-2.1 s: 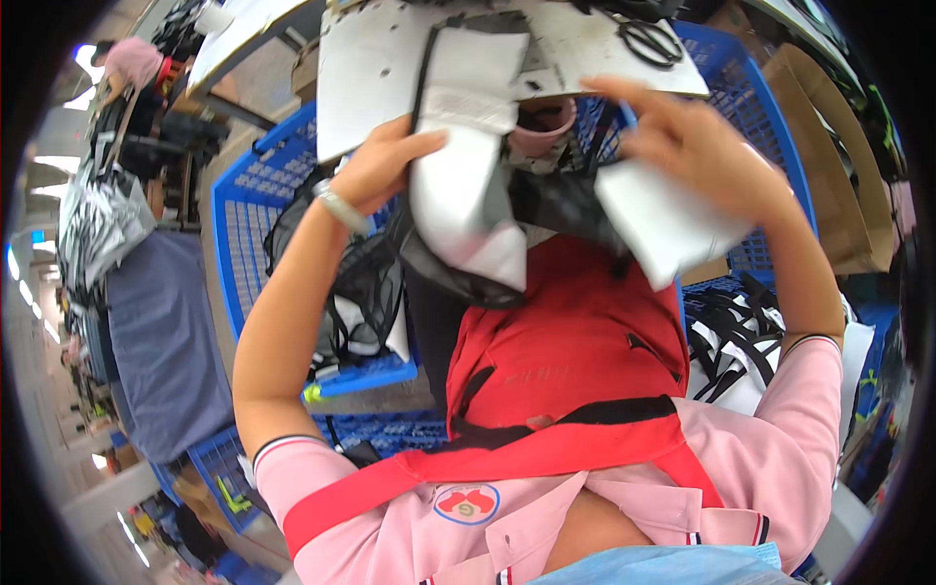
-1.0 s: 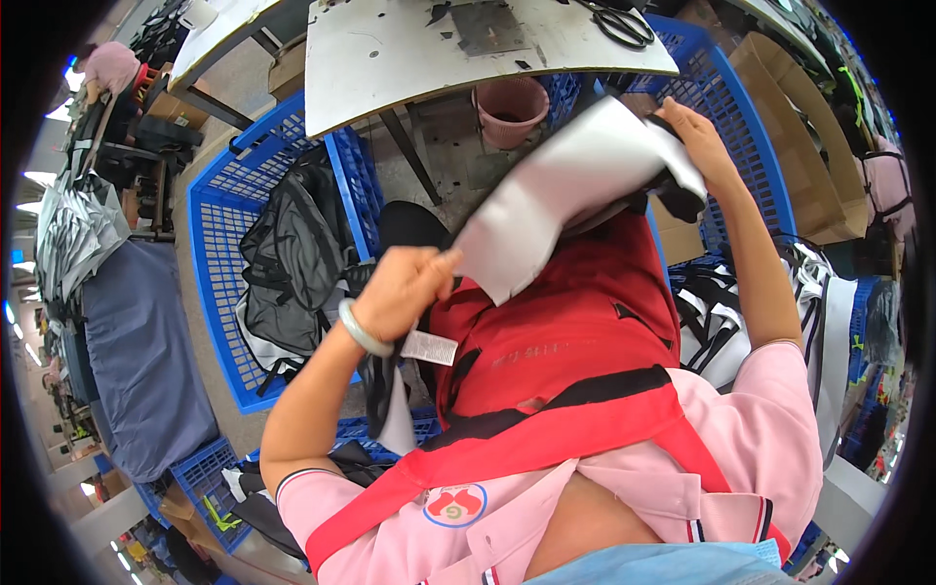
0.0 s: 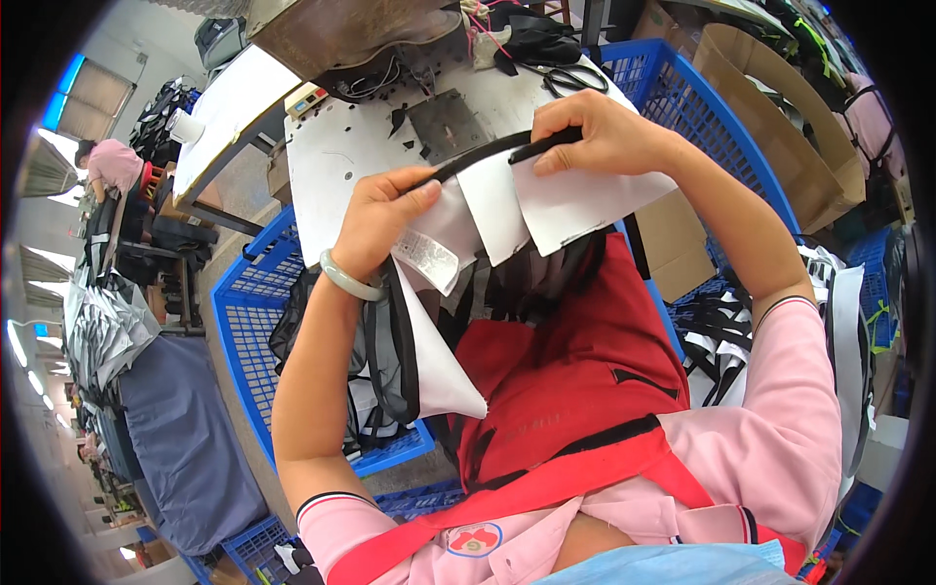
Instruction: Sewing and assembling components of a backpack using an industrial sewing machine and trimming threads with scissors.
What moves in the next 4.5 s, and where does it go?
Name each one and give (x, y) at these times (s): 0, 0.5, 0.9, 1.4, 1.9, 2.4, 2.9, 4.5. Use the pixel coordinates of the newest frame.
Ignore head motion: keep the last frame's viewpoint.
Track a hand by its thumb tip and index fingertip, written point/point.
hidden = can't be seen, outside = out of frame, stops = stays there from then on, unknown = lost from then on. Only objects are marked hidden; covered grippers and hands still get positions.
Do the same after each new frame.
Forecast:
gray backpack panel with white lining: (563, 227) (548, 170) (539, 171) (543, 171) (543, 173) (691, 199) (846, 477) (819, 382)
gray backpack panel with white lining: (417, 329) (418, 276) (416, 277) (400, 259) (397, 244) (415, 342) (440, 314) (397, 320)
left hand: (437, 189)/(446, 179) (424, 124)/(424, 121) (425, 120)/(424, 115) (419, 109)/(418, 105) (387, 112)/(384, 108) (478, 293)/(481, 288) (459, 276)/(468, 281) (444, 277)/(450, 283)
right hand: (543, 170)/(547, 151) (506, 114)/(518, 106) (502, 108)/(509, 96) (500, 108)/(502, 93) (513, 72)/(534, 73) (720, 97)/(724, 80) unknown

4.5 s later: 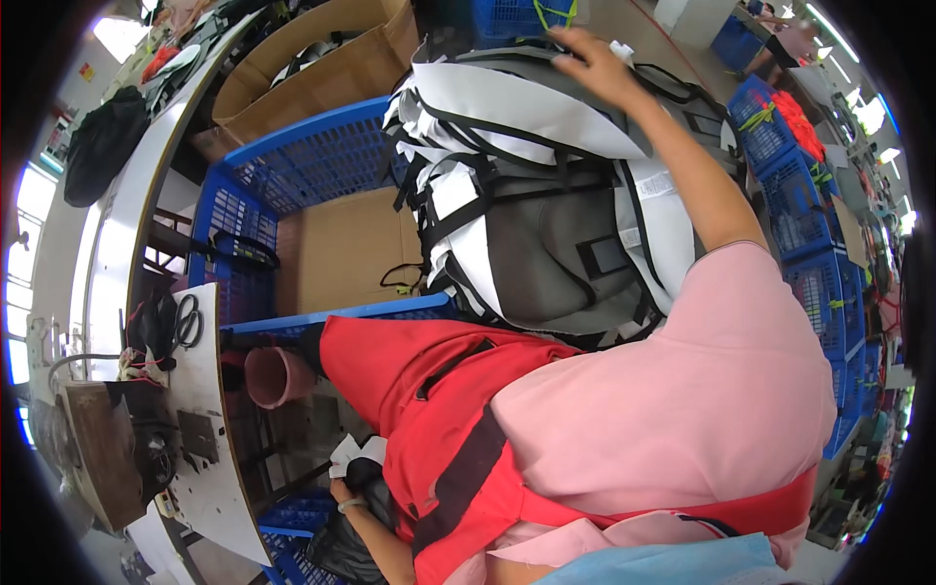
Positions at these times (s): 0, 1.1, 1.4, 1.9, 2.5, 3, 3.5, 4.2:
gray backpack panel with white lining: (548, 110) (424, 122) stops
gray backpack panel with white lining: (366, 505) (381, 446) (363, 473) (344, 463) (344, 463) (344, 463) (344, 463) (318, 418)
gray backpack panel with white lining: hidden (343, 575) (343, 575) (343, 574) (345, 569) (345, 571) (340, 577) outside
left hand: (330, 462)/(339, 456) (326, 500)/(316, 507) (356, 523)/(363, 523) (360, 526)/(335, 533) (353, 529)/(339, 526) (353, 524)/(338, 527) (338, 532)/(327, 527) (253, 512)/(250, 502)
right hand: (558, 63)/(553, 31) (305, 275)/(295, 276) (373, 508)/(348, 511) (378, 467)/(379, 469) (379, 474)/(365, 481) (410, 539)/(396, 547) (368, 521)/(365, 527) (271, 487)/(266, 488)

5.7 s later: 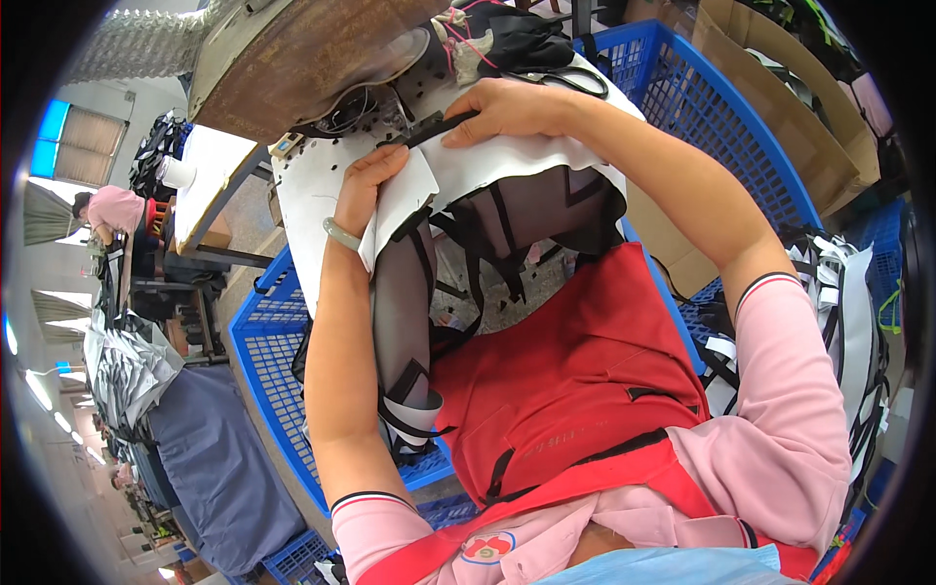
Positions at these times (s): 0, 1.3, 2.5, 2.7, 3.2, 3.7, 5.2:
gray backpack panel with white lining: (534, 197) (583, 270) (595, 267) (584, 266) (554, 317) (597, 247) (592, 247)
gray backpack panel with white lining: (402, 292) (431, 338) (383, 325) (385, 343) (357, 420) (422, 352) (465, 347)
left hand: (401, 150)/(410, 149) (390, 322)/(377, 306) (423, 309)/(418, 304) (399, 324)/(394, 324) (459, 394)/(455, 385) (435, 209)/(441, 202) (425, 283)/(429, 282)
right hand: (448, 147)/(450, 136) (535, 290)/(533, 275) (555, 323)/(553, 312) (540, 317)/(537, 303) (529, 377)/(520, 365) (542, 223)/(536, 201) (597, 221)/(588, 195)

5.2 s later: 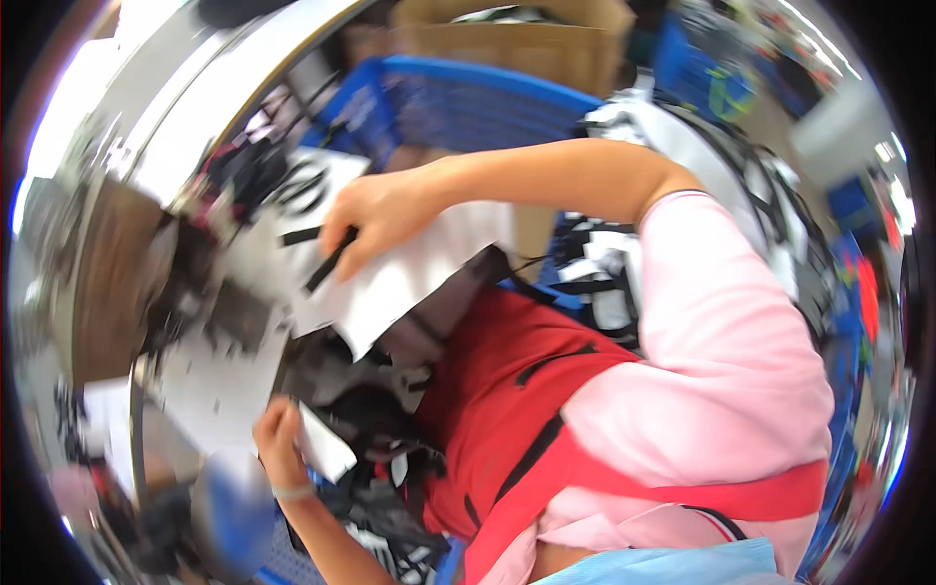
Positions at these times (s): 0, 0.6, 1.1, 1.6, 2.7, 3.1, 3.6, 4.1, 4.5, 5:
gray backpack panel with white lining: (417, 285) (723, 151) (668, 155) stops
gray backpack panel with white lining: (358, 439) (402, 435) (421, 446) (418, 419) (341, 338) (363, 420) (339, 362) (341, 335) (338, 324) (333, 315)
gray backpack panel with white lining: hidden hidden hidden (354, 552) (356, 536) (372, 528) (323, 457) (306, 431) (304, 421) (307, 439)
left hand: (293, 412)/(297, 409) (346, 375)/(349, 382) (406, 370)/(401, 361) (492, 405)/(487, 395) (243, 452)/(230, 426) (332, 445)/(325, 425) (224, 350)/(224, 338) (219, 326)/(220, 318) (209, 321)/(212, 313) (191, 338)/(192, 331)
right hand: (352, 280)/(342, 263) (812, 82)/(804, 76) (767, 97)/(765, 89) (450, 339)/(429, 324) (431, 271)/(427, 265) (327, 421)/(292, 398) (243, 329)/(251, 310) (233, 307)/(239, 291) (221, 298)/(232, 283) (214, 252)/(225, 248)

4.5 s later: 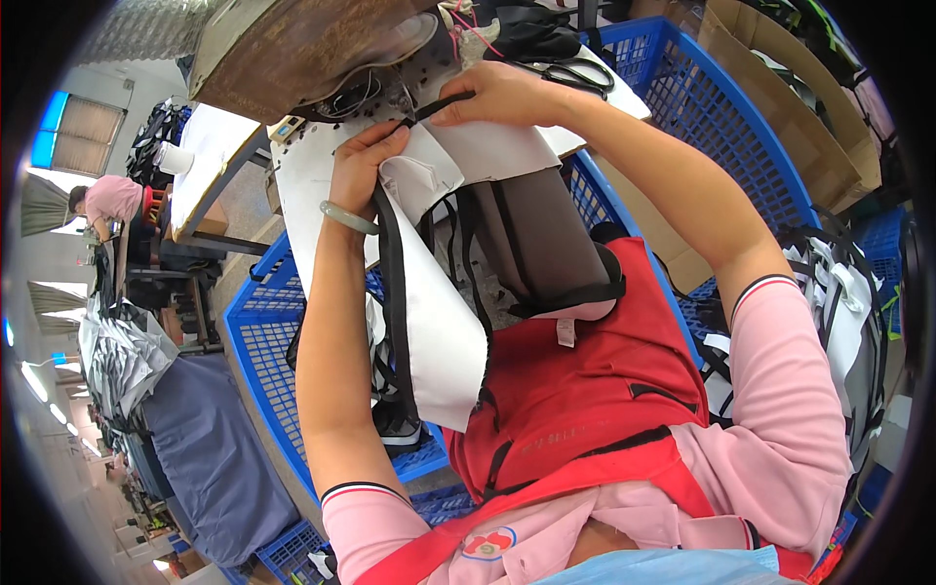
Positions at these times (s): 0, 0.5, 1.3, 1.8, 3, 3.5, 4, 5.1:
gray backpack panel with white lining: (534, 227) (534, 227) (570, 297) (535, 335) (568, 254) (549, 230) (555, 219) (836, 386)
gray backpack panel with white lining: (431, 285) (416, 302) (480, 321) (351, 352) (428, 287) (418, 269) (424, 263) (477, 328)
left hand: (401, 129)/(406, 125) (367, 133)/(369, 127) (413, 289)/(419, 273) (373, 339)/(368, 336) (423, 157)/(431, 153) (413, 134)/(418, 131) (409, 122)/(413, 118) (455, 242)/(463, 241)
right hand: (438, 119)/(453, 113) (467, 73)/(474, 78) (585, 309)/(575, 303) (575, 289)/(573, 267) (483, 157)/(492, 141) (462, 132)/(471, 123) (455, 117)/(463, 109) unknown

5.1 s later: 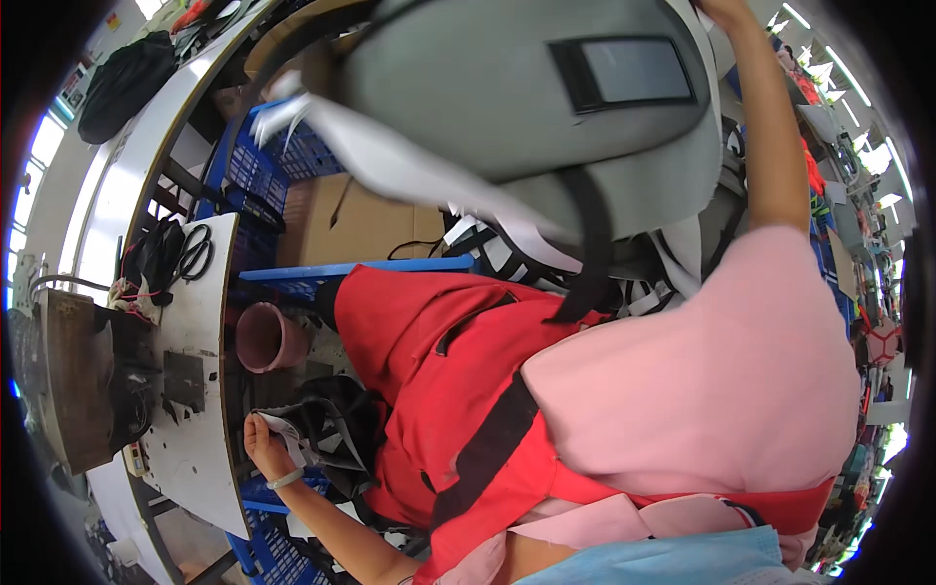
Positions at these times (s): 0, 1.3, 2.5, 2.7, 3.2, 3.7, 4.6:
gray backpack panel with white lining: (534, 110) (480, 92) stops
gray backpack panel with white lining: (329, 436) (337, 421) (270, 477) (265, 457) (259, 389) (253, 362) (248, 355)
gray backpack panel with white lining: hidden (337, 565) (332, 538) (291, 541) (248, 475) (231, 439) (226, 450)
left hand: (257, 410)/(262, 404) (398, 361)/(394, 358) (349, 495)/(336, 493) (280, 507)/(267, 506) (190, 412)/(195, 405) (171, 385)/(174, 379) (162, 403)/(166, 394)
right hand: outside (330, 364)/(311, 337) (303, 469)/(283, 481) (281, 484)/(249, 473) (198, 388)/(200, 375) (177, 369)/(177, 358) (160, 334)/(158, 327)

